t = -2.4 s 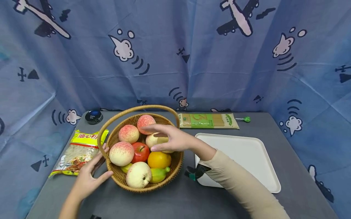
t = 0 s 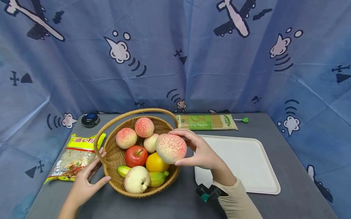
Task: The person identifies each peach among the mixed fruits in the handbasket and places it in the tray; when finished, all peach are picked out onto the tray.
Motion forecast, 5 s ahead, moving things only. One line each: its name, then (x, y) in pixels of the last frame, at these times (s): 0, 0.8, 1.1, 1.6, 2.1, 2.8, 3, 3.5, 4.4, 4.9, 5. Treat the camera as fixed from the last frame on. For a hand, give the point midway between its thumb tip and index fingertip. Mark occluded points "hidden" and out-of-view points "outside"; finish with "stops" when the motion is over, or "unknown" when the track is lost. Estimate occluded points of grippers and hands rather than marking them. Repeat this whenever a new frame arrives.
pink speckled peach: (171, 148) (209, 136) (208, 138) stops
right hand: (179, 147) (215, 134) (214, 136) (214, 137) (214, 138) (215, 132) (212, 133) (190, 141) (146, 122) (149, 119) (150, 119)

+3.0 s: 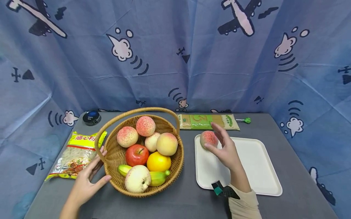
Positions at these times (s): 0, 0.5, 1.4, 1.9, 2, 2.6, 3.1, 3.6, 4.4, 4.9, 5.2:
red speckled peach: (145, 126) (145, 126) (145, 126) (145, 126) (145, 126) (146, 126) (146, 127) (146, 127) (140, 132) (165, 141) (197, 137)
right hand: (214, 133) (192, 141) (148, 121) (150, 118) (151, 118) (152, 121) (151, 123) (151, 124) (146, 130) (172, 139) (204, 137)

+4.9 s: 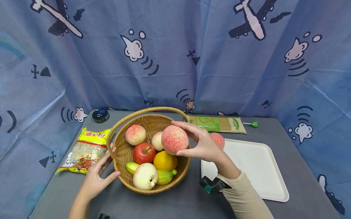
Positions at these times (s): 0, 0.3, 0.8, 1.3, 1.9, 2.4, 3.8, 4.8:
red speckled peach: (175, 140) (206, 138) (237, 145) stops
right hand: (181, 138) (212, 138) (241, 142) (245, 142) (245, 141) (248, 138) (149, 134) (142, 131)

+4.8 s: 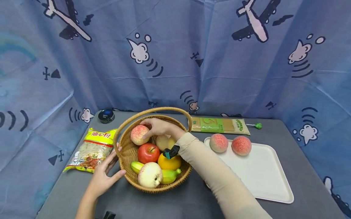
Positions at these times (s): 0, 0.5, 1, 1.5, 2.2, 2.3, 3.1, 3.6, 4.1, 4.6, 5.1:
oval pink and yellow peach: (140, 135) (141, 135) (140, 132) (144, 131) (166, 139) (171, 139) (236, 140) (258, 142) (266, 147) stops
right hand: (147, 131) (148, 132) (148, 131) (151, 128) (174, 136) (180, 136) (244, 141) (265, 143) (275, 146) (274, 148) (276, 148)

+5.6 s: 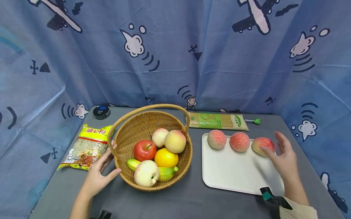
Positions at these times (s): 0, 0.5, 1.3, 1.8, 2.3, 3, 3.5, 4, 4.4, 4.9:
cream and pink peach: (147, 173) (147, 173) (147, 173) (147, 173) (147, 173) (148, 176) (149, 175) (145, 168) (142, 161) (146, 152)
right hand: (274, 138) (232, 136) (163, 135) (146, 140) (145, 158) (149, 167) (151, 169) (148, 164) (147, 159) (152, 150)

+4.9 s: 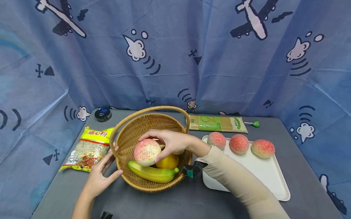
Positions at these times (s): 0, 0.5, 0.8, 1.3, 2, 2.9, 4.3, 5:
cream and pink peach: (148, 153) (169, 146) (193, 147) (218, 157) (220, 165) (216, 166) stops
right hand: (153, 151) (175, 145) (201, 146) (225, 156) (225, 164) (227, 156) (180, 140) (180, 141)

